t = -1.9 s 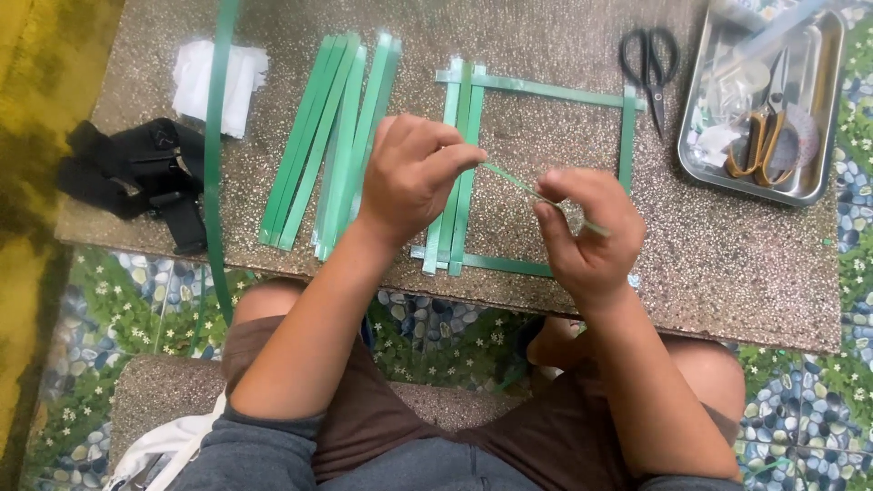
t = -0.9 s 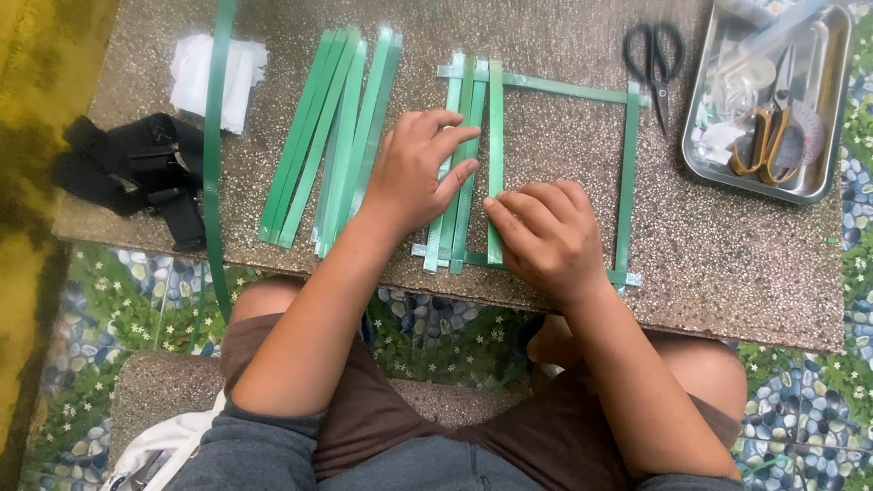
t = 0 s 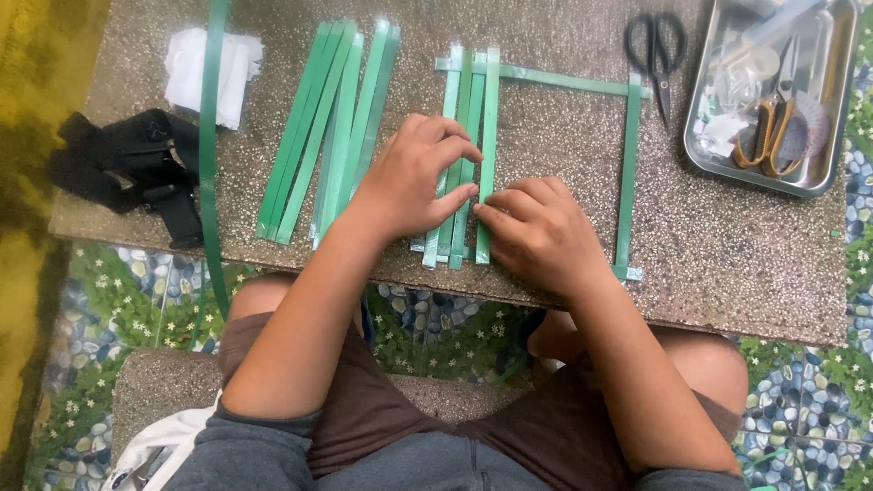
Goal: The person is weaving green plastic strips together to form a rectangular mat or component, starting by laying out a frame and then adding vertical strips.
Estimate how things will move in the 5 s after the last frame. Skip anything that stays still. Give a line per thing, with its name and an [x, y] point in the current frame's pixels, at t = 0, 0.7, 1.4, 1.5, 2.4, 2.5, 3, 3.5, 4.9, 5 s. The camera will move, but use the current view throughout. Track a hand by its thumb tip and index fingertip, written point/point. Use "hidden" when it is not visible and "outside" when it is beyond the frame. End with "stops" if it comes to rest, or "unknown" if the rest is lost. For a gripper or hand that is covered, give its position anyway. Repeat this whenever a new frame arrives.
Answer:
left hand: [473, 187]/[474, 163] [464, 191]/[466, 177] [443, 196]/[444, 185] [431, 208]/[423, 201] [401, 260]/[411, 245] [402, 259]/[412, 246] [399, 257]/[409, 246] stops
right hand: [492, 223]/[480, 213] [492, 215]/[486, 213] [494, 208]/[487, 208] [492, 207]/[487, 208] [492, 207]/[485, 206] [493, 205]/[485, 204] [493, 202]/[487, 201] [492, 204]/[486, 201] [499, 232]/[475, 227] [502, 230]/[476, 222]

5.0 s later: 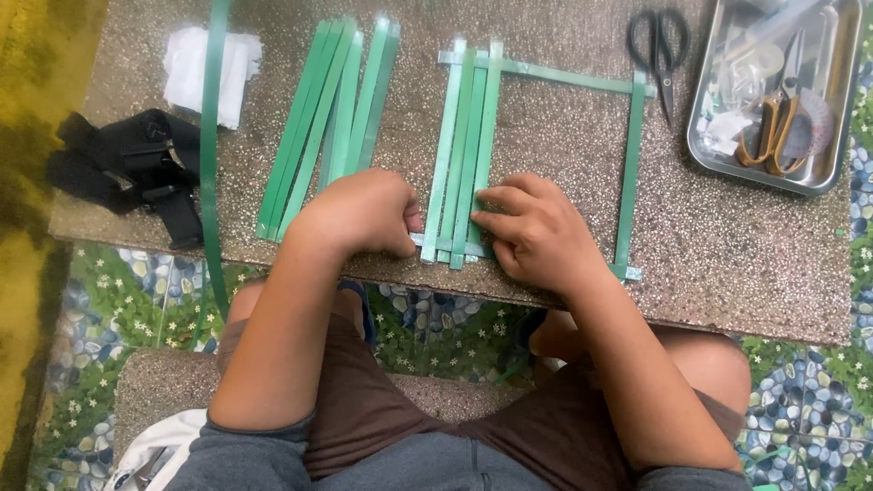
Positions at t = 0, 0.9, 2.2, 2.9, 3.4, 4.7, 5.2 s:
left hand: [400, 255]/[406, 242] [403, 252]/[408, 239] [404, 253]/[410, 239] [404, 253]/[410, 240] [447, 215]/[463, 176] [441, 220]/[452, 152] [438, 194]/[437, 149]
right hand: [503, 229]/[477, 222] [503, 234]/[478, 224] [487, 239]/[477, 217] [487, 236]/[478, 217] [491, 223]/[480, 209] [484, 228]/[475, 216] [486, 228]/[475, 214]

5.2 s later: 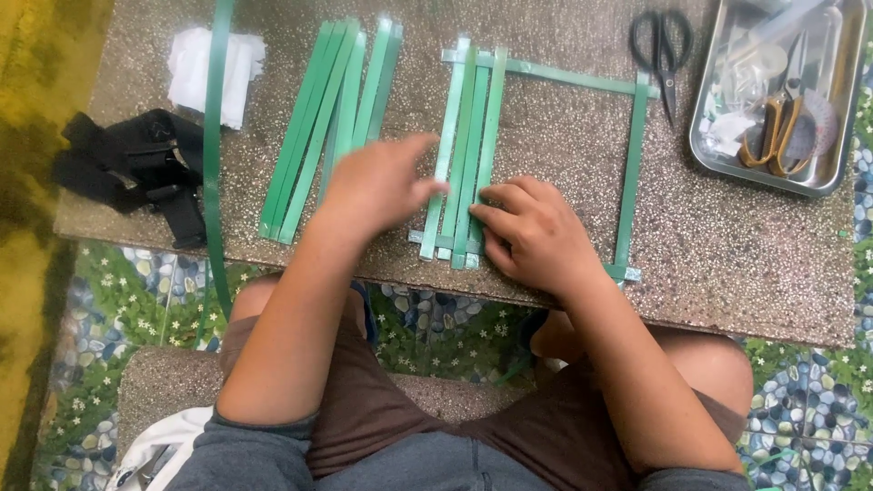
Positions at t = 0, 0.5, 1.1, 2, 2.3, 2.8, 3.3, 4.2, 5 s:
dark green plastic strip: [374, 130] [372, 140] [379, 145] [381, 137] [417, 124] [507, 150] [531, 145] [513, 185] [511, 175]
left hand: [439, 195]/[438, 150] [369, 171]/[352, 154] [370, 172]/[362, 162] [373, 156]/[372, 150] [424, 130]/[420, 129] [498, 181]/[498, 180] [472, 170]/[473, 165] [434, 167]/[435, 159] [435, 168]/[436, 160]
right hand: [486, 229]/[475, 214] [491, 221]/[478, 211] [492, 219]/[480, 211] [492, 219]/[480, 210] [498, 213]/[485, 197] [514, 192]/[524, 149] [523, 188]/[546, 137] [518, 207]/[518, 185] [512, 197]/[510, 171]

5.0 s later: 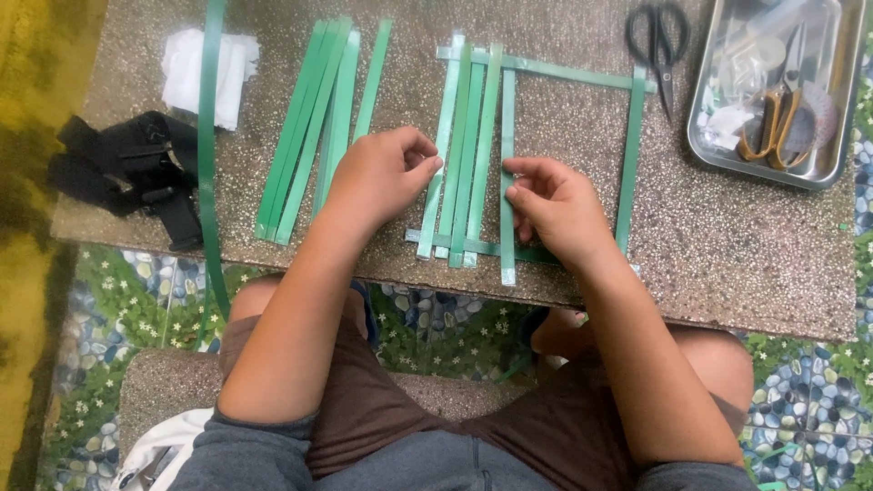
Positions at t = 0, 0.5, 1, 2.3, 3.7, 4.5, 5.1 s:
dark green plastic strip: [507, 172] [509, 169] [509, 156] [500, 156] stops
light green plastic strip: [363, 127] [363, 127] [363, 127] [363, 127] [451, 111] [518, 135] [537, 125]
left hand: [432, 166]/[432, 158] [430, 164]/[430, 158] [431, 166]/[429, 160] [434, 176]/[438, 151] [427, 119]/[435, 116] [452, 132]/[456, 122] [457, 152]/[462, 144]
right hand: [510, 194]/[507, 168] [513, 194]/[513, 166] [506, 199]/[509, 168] [492, 225]/[491, 173] [531, 171]/[553, 116] [535, 188]/[517, 181] [547, 173]/[525, 158]

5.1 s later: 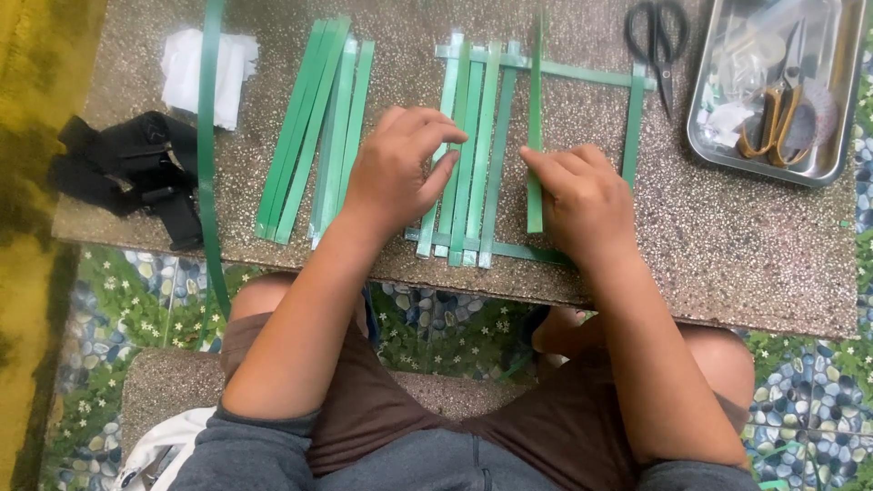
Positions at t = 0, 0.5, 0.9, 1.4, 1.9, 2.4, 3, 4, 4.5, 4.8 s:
light green plastic strip: [535, 123] [531, 132] [539, 132] [527, 131] [520, 135] [519, 147] [520, 148] stops
left hand: [455, 151]/[460, 142] [494, 251]/[494, 239] [502, 258]/[498, 240] [498, 259]/[491, 243] [497, 255]/[490, 241] [498, 253]/[492, 241] [498, 254]/[497, 232] [493, 237]/[486, 205] [491, 226]/[486, 201] [490, 230]/[483, 204]
right hand: [545, 171]/[523, 156] [529, 185]/[517, 166] [522, 180]/[531, 149] [512, 189]/[534, 137] [506, 194]/[527, 136] [508, 212]/[529, 149] [517, 197]/[518, 164] [511, 193]/[518, 165] [512, 196]/[513, 167] [511, 199]/[510, 166]

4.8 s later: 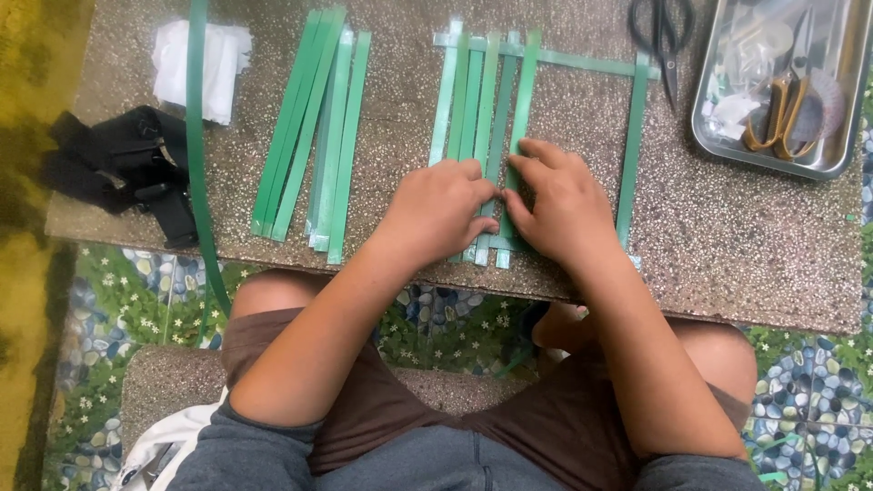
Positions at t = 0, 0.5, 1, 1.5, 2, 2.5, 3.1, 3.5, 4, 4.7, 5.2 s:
left hand: [490, 225]/[483, 199] [492, 226]/[483, 194] [507, 211]/[492, 142] [505, 215]/[492, 143] [504, 215]/[492, 140] [501, 209]/[496, 140] [503, 209]/[495, 132] [501, 199]/[490, 125] [452, 175]/[461, 122] [473, 172]/[455, 117] [477, 176]/[467, 120]
right hand: [512, 193]/[511, 160] [512, 215]/[506, 160] stops

